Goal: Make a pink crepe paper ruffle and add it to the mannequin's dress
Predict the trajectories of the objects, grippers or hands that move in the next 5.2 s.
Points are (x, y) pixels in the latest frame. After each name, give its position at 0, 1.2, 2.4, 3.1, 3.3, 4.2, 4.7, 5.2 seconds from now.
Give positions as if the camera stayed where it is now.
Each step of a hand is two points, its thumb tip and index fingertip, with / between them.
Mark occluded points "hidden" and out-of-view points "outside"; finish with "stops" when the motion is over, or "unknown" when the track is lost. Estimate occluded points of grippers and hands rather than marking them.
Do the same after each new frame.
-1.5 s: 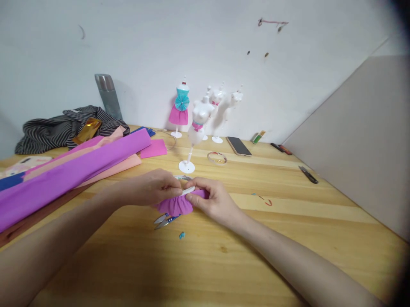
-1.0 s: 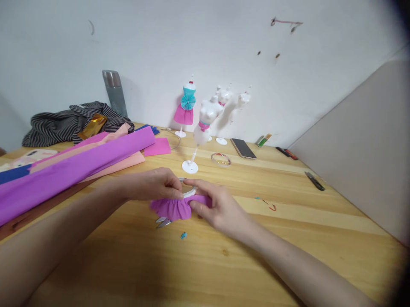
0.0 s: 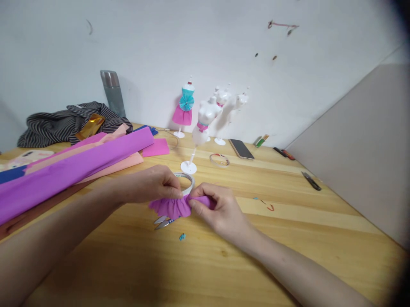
pink-purple crepe paper ruffle: (178, 206) (185, 200) stops
white tape roll: (182, 185) (182, 176) stops
left hand: (179, 196)/(161, 195) (185, 188)/(166, 195) stops
right hand: (191, 200)/(192, 208) (195, 193)/(193, 198) (194, 192)/(192, 198) (194, 192)/(195, 197) (194, 192)/(195, 197) (195, 193)/(198, 199) (196, 192)/(195, 197) (194, 193)/(192, 197)

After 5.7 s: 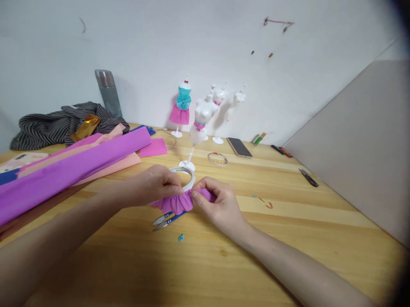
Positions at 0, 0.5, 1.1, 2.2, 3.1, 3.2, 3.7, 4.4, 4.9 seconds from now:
pink-purple crepe paper ruffle: (181, 201) (181, 204) (184, 191) (180, 189) (181, 190) (181, 190) (181, 189) (186, 187) (188, 186)
white tape roll: (181, 179) (182, 181) (185, 174) (179, 172) stops
left hand: (181, 193)/(163, 197) (185, 194)/(165, 198) (184, 184)/(165, 194) (181, 181)/(161, 188) (181, 184)/(161, 186) (180, 183)/(161, 187) (180, 183)/(161, 187) (178, 184)/(161, 190) (181, 184)/(159, 191)
right hand: (193, 193)/(194, 199) (192, 192)/(200, 200) (218, 169)/(207, 183) (188, 196)/(186, 205) (190, 189)/(196, 198) (190, 190)/(194, 193) (192, 189)/(194, 190) (197, 179)/(199, 186) (222, 165)/(209, 177)

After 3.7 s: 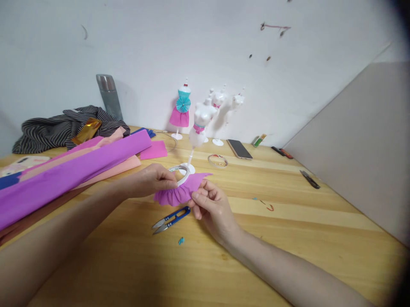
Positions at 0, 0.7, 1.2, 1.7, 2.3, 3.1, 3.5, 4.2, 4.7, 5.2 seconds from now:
pink-purple crepe paper ruffle: (181, 192) (186, 190) (188, 189) (188, 183) (180, 181) (177, 178) (178, 178) (178, 177) (181, 179) (182, 184)
white tape roll: (178, 177) (178, 175) (179, 174) (185, 166) (183, 163) (182, 160) (183, 160) (183, 160) (182, 164) (183, 173)
left hand: (179, 186)/(161, 190) (178, 187)/(161, 192) (181, 187)/(159, 194) (184, 177)/(166, 184) (183, 173)/(166, 183) (182, 168)/(168, 180) (183, 168)/(170, 181) (184, 169)/(173, 183) (180, 173)/(161, 178) (182, 162)/(170, 175)
right hand: (191, 192)/(194, 193) (197, 182)/(199, 188) (222, 169)/(208, 180) (205, 173)/(208, 177) (195, 176)/(195, 183) (192, 172)/(193, 180) (186, 170)/(191, 177) (183, 167)/(193, 177) (199, 159)/(203, 168) (196, 174)/(193, 186)

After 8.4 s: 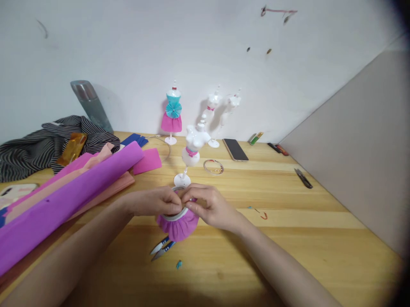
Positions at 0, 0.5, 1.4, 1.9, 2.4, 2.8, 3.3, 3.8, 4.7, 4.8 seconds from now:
pink-purple crepe paper ruffle: (178, 225) (180, 223) (175, 222) (174, 220) stops
white tape roll: (176, 204) (173, 202) (171, 199) (171, 197) (172, 198) (173, 198) (170, 195) (171, 198) (172, 194) (172, 194)
left hand: (183, 212)/(165, 210) (177, 217)/(160, 212) (179, 213)/(160, 209) (178, 210)/(160, 207) (179, 212)/(161, 209) (181, 211)/(162, 206) (180, 205)/(159, 203) (179, 213)/(156, 209) stops
right hand: (184, 203)/(183, 209) (189, 193)/(191, 196) (185, 211)/(187, 214) (181, 209)/(187, 210) (180, 210)/(189, 210) (181, 209)/(193, 206) (183, 205)/(191, 210) (189, 194)/(194, 200) (184, 210)/(187, 215) (184, 211)/(185, 216)

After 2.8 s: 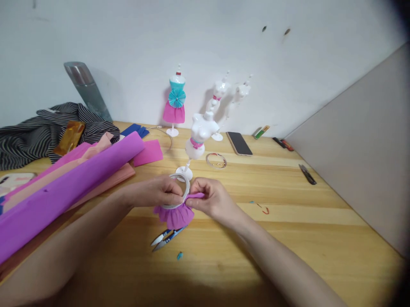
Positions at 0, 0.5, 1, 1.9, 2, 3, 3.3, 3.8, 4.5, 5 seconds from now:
right hand: (184, 203)/(196, 199) (186, 199)/(194, 204) (193, 187)/(198, 193) (187, 204)/(190, 208) (187, 205)/(188, 210) (187, 203)/(184, 210) (187, 204)/(185, 213) (186, 201)/(183, 207) (183, 201)/(188, 205) (180, 203)/(187, 205)

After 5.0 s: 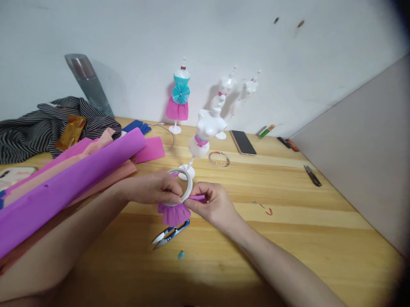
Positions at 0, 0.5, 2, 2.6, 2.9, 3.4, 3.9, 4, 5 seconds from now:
pink-purple crepe paper ruffle: (177, 213) (179, 209) (177, 212) (178, 212) (178, 213) (182, 213) (178, 197) stops
white tape roll: (177, 187) (177, 185) (177, 187) (178, 187) (178, 188) (179, 188) (170, 176) stops
left hand: (181, 203)/(163, 199) (184, 200)/(161, 195) (183, 203)/(162, 198) (183, 203)/(162, 198) (183, 203)/(162, 199) (186, 203)/(163, 198) (179, 192)/(155, 190) (178, 193)/(155, 191) (176, 192)/(158, 189)
right hand: (182, 202)/(189, 204) (189, 199)/(200, 202) (185, 202)/(194, 203) (183, 203)/(191, 203) (184, 200)/(196, 204) (195, 189)/(201, 200) (188, 203)/(188, 204) (187, 204)/(186, 200) (187, 199)/(191, 206)

